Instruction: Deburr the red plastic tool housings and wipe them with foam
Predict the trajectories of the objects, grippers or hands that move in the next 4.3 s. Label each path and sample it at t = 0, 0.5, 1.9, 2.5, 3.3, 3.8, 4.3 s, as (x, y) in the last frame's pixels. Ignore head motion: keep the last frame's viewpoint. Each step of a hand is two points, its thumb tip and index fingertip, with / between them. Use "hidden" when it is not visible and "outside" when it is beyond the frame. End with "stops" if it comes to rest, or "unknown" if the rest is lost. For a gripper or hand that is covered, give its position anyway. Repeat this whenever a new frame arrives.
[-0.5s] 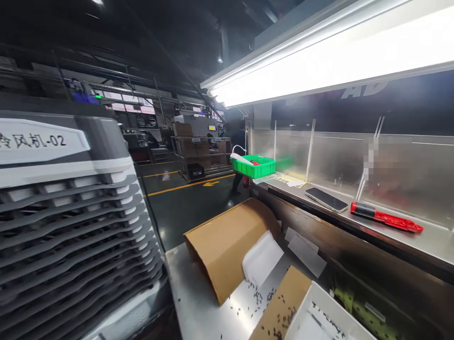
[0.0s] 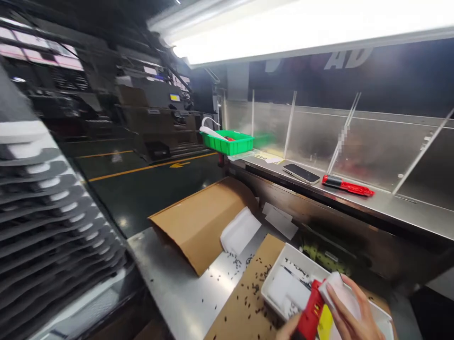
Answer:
red tool housing with black grip: hidden (319, 336) outside (324, 339) outside outside outside
white foam wiping block: hidden (332, 317) (340, 323) (350, 314) (344, 332) (368, 301) (372, 304)

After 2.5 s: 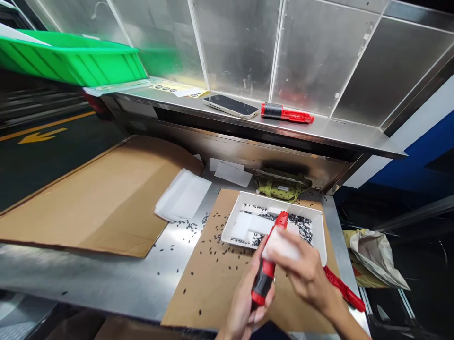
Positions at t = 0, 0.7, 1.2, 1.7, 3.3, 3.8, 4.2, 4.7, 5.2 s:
red tool housing with black grip: (269, 260) (268, 265) (270, 264) (272, 264) hidden hidden hidden (275, 252) (272, 245)
white foam wiping block: (281, 246) (264, 275) (284, 239) (293, 232) (312, 208) (308, 232) (311, 231) (310, 234) (327, 208)
left hand: (256, 258)/(263, 247) (258, 273)/(263, 297) unknown
right hand: (286, 265)/(266, 256) (280, 265)/(264, 247) (289, 249)/(281, 231) (292, 249)/(282, 232) (304, 233)/(300, 215) (306, 245)/(297, 228) (309, 240)/(298, 223) (307, 239)/(295, 222) (323, 218)/(316, 203)

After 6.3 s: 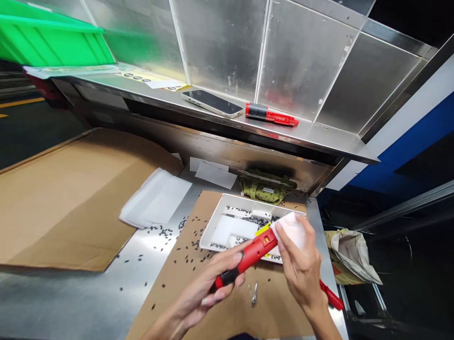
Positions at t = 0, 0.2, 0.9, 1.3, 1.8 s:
white foam wiping block: (289, 232) (288, 229) (287, 247) (271, 246) (271, 250)
left hand: (245, 256)/(254, 246) (248, 260)/(255, 248) (248, 259)/(251, 246) (257, 264)/(255, 244) (257, 263)/(255, 243)
right hand: (287, 250)/(278, 232) (286, 247)/(276, 230) (281, 248)/(272, 230) (272, 256)/(262, 238) (273, 250)/(265, 232)

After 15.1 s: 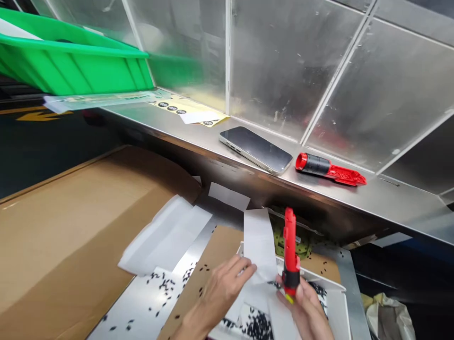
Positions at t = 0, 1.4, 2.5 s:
red tool housing with black grip: (290, 255) outside outside
thin white foam sleeve: (260, 246) (301, 312) outside
left hand: (242, 268)/(256, 270) outside/(299, 309) outside
right hand: (296, 286)/(281, 274) outside outside

